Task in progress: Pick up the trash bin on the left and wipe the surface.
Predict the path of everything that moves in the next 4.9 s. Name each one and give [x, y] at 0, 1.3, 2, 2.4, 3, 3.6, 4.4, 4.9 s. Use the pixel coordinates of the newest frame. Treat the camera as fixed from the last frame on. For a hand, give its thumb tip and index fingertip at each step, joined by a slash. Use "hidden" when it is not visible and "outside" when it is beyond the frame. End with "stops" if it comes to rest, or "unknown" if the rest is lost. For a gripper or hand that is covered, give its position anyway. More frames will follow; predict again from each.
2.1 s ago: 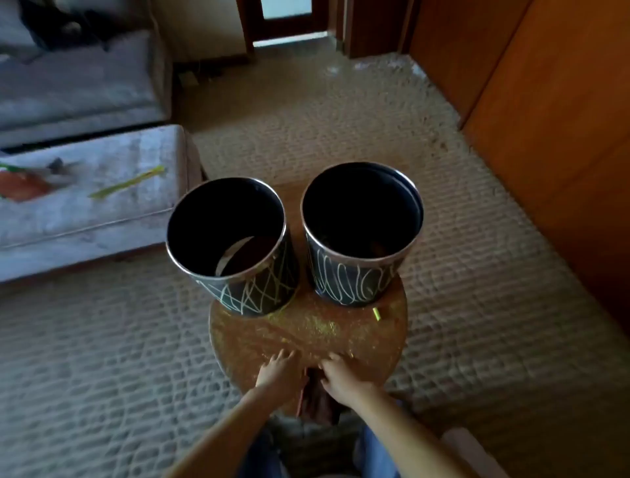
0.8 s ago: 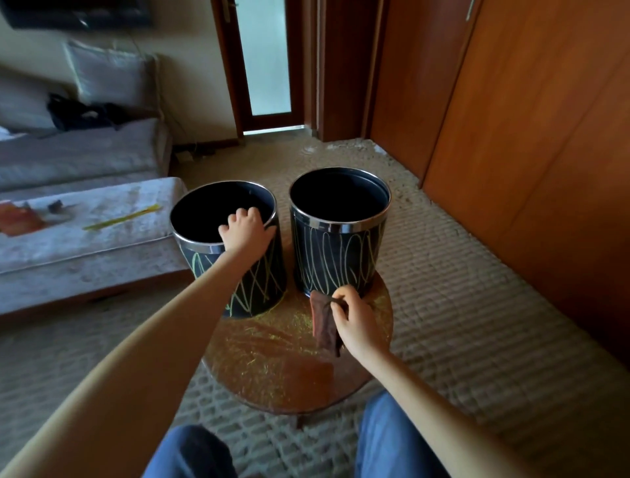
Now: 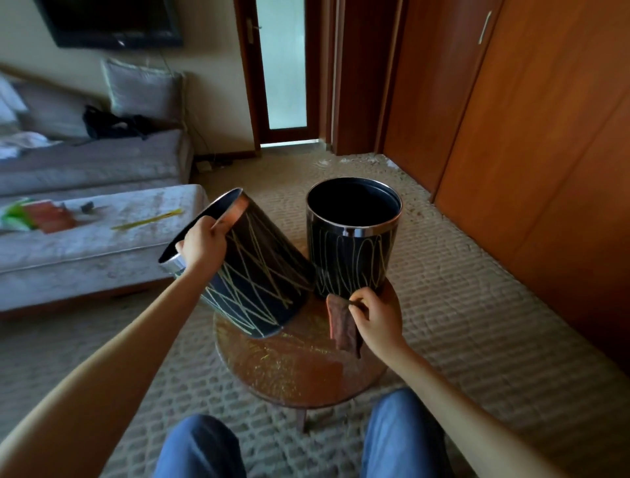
black trash bin with chrome rim: [241, 266] [307, 337] [306, 343] [306, 341] [308, 343] [311, 344] [314, 344] [314, 348]
brown cleaning cloth: [342, 323] [377, 309] [354, 287] [359, 319] [340, 317] [326, 304] [309, 294] [296, 296]
left hand: [219, 223]/[218, 233] [227, 310]/[240, 330] [228, 301]/[233, 284] [230, 295]/[237, 279] [229, 301]/[238, 283] [230, 304]/[241, 286] [228, 305]/[243, 288] [227, 313]/[241, 294]
right hand: [353, 304]/[351, 302] [372, 312]/[376, 291] [359, 294]/[349, 285] [370, 335]/[351, 322] [350, 331]/[337, 315] [329, 311]/[321, 299] [313, 296]/[307, 288] [298, 297]/[290, 287]

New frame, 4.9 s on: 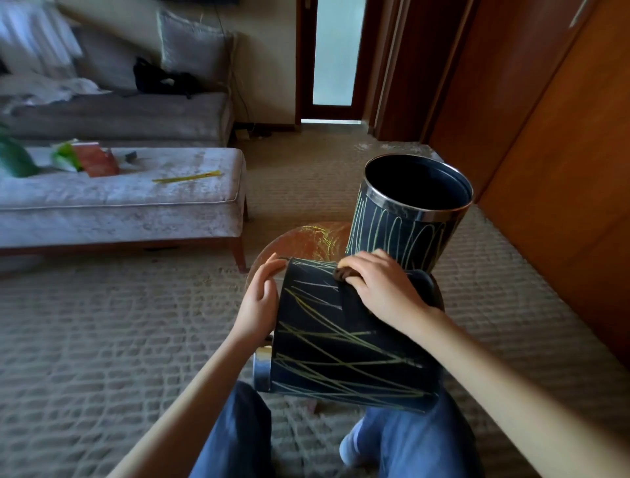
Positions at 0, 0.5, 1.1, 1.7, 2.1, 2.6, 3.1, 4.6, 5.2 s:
brown cleaning cloth: [346, 274] [331, 271] [316, 271] [295, 273] [362, 308] [428, 307] [394, 319] [374, 324] [352, 329]
left hand: [269, 281]/[286, 263] [270, 282]/[287, 264] [271, 276]/[287, 259] [269, 279]/[278, 258] [270, 269]/[281, 256] [267, 266]/[276, 290] [263, 286]/[265, 277] [272, 274]/[271, 261] [270, 283]/[265, 265]
right hand: [348, 276]/[340, 263] [333, 267]/[326, 264] [324, 275]/[317, 275] [301, 274]/[288, 266] [360, 294]/[349, 287] [440, 277]/[427, 279] [402, 318]/[398, 302] [382, 335]/[375, 313] [369, 331]/[355, 320]

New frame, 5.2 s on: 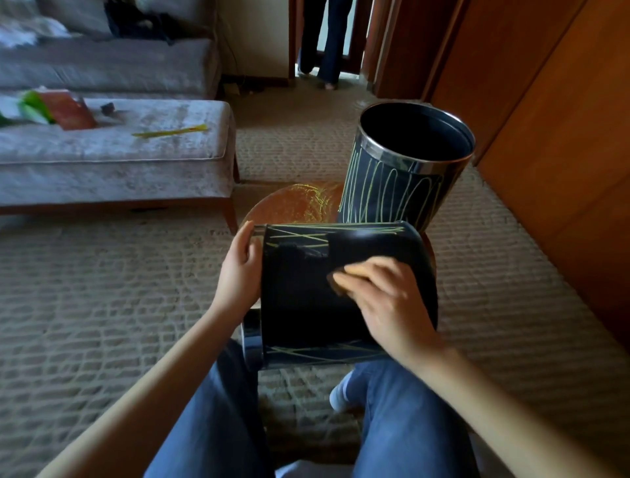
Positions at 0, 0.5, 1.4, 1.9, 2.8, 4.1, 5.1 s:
brown cleaning cloth: [340, 282] [314, 241] [286, 304] [337, 254] [404, 296] [366, 288] [340, 276]
left hand: [255, 236]/[251, 219] [253, 246]/[250, 225] [248, 255]/[251, 231] [259, 232]/[265, 242] [257, 221]/[264, 207] [250, 235]/[258, 215] [246, 246]/[251, 220]
right hand: [358, 284]/[343, 273] [331, 246]/[309, 235] [288, 297]/[274, 296] [357, 252]/[342, 240] [425, 294]/[408, 281] [384, 281]/[366, 274] [359, 280]/[340, 265]

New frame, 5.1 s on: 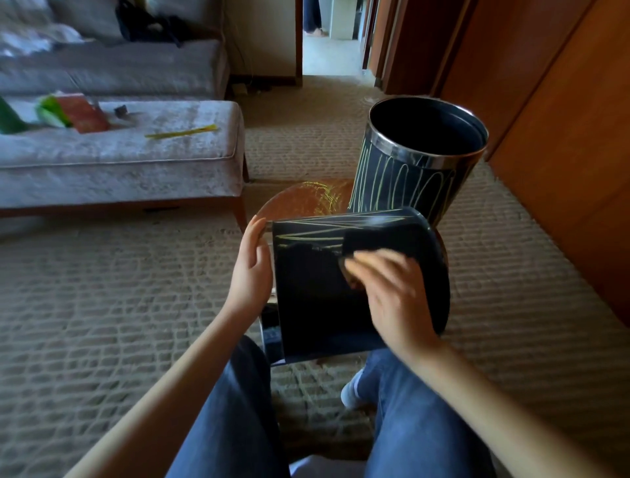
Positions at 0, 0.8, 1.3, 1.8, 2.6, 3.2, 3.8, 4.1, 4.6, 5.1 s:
black trash bin with chrome rim: [354, 286] [358, 293] [360, 293] [362, 295] [348, 293] [347, 297] [349, 295] [350, 296] [352, 300] [353, 301]
brown cleaning cloth: [352, 272] [356, 311] [306, 266] [279, 268] [464, 261] [422, 258] [408, 295] [394, 236] [368, 258] [353, 324]
left hand: [259, 243]/[264, 218] [262, 245]/[264, 225] [262, 249]/[262, 226] [260, 255]/[259, 230] [267, 222]/[276, 239] [279, 224]/[287, 218] [281, 220]/[275, 211] [279, 224]/[274, 213] [279, 230]/[275, 216] [276, 234]/[271, 217]
right hand: [372, 276]/[353, 261] [348, 325]/[329, 316] [323, 262]/[303, 254] [296, 262]/[278, 255] [457, 264]/[461, 244] [441, 257]/[423, 246] [424, 291]/[402, 277] [407, 240]/[393, 227] [386, 261]/[366, 246] [369, 306]/[345, 302]

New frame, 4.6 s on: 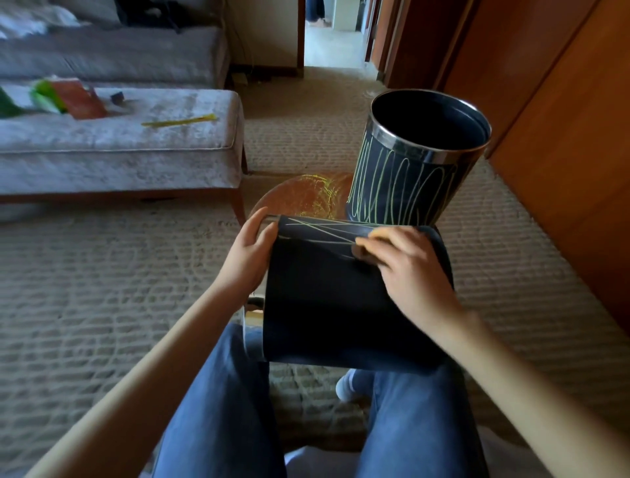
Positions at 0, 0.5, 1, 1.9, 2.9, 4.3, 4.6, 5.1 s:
brown cleaning cloth: [366, 252] [350, 318] [329, 281] [289, 325] [444, 253] [405, 235] [382, 309] [376, 232]
left hand: [276, 222]/[273, 208] [274, 225]/[269, 208] [271, 233]/[265, 215] [253, 250]/[255, 228] [267, 217]/[282, 234] [260, 230]/[259, 213] [261, 218]/[265, 206] [257, 227]/[259, 211]
right hand: [384, 255]/[364, 240] [366, 300]/[342, 295] [349, 267]/[327, 260] [298, 311]/[281, 310] [452, 239]/[448, 229] [411, 223]/[404, 217] [407, 313]/[386, 297] [399, 237]/[380, 224]

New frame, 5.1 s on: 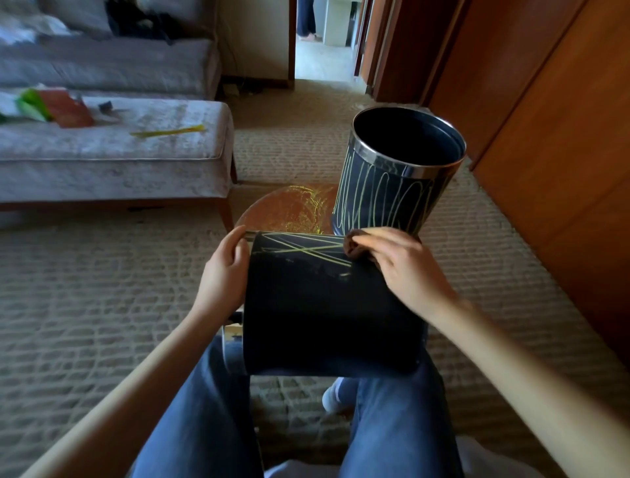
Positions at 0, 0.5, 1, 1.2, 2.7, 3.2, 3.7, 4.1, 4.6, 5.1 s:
black trash bin with chrome rim: [327, 305] [329, 307] [330, 308] [332, 314] [330, 319] [329, 293] stops
brown cleaning cloth: [356, 244] [317, 323] [302, 365] [291, 327] [314, 344] [393, 264] [334, 318] [380, 229] [348, 299] [347, 291]
left hand: [240, 239]/[242, 224] [238, 246]/[240, 227] [238, 247]/[240, 226] [236, 265]/[238, 239] [249, 245]/[255, 258] [249, 254]/[252, 258] [247, 233]/[241, 219] [246, 238]/[242, 220] stops
right hand: [378, 250]/[360, 237] [339, 312]/[315, 315] [317, 369]/[304, 363] [317, 316]/[295, 317] [326, 362]/[306, 354] [406, 278]/[402, 257] [335, 328]/[314, 317] [398, 237]/[382, 222] [354, 302]/[334, 298] [365, 295]/[343, 289]

